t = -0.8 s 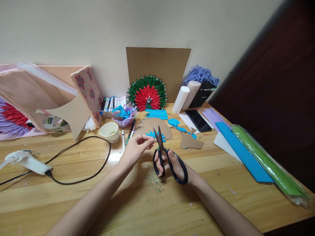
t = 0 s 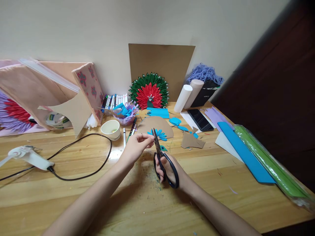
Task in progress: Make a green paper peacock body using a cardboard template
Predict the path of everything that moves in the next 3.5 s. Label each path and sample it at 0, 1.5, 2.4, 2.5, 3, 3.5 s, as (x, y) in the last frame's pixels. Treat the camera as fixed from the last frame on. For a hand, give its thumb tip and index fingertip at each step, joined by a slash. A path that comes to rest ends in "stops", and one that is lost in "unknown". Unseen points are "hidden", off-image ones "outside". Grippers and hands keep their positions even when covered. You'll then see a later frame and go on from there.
black-handled scissors: (159, 151) (159, 152) (173, 140) (181, 135) stops
tiny paper piece: (155, 138) (152, 138) (151, 137) (153, 137) (160, 145) (161, 144)
left hand: (157, 137)/(155, 139) (153, 140)/(153, 141) (153, 138)/(152, 139) (154, 139)/(154, 137) (161, 150)/(162, 145) (162, 145)/(160, 147)
right hand: (161, 158)/(155, 164) (164, 157)/(158, 163) (181, 144)/(167, 150) (183, 134)/(173, 143) (162, 147)/(167, 144) (162, 145)/(168, 144)

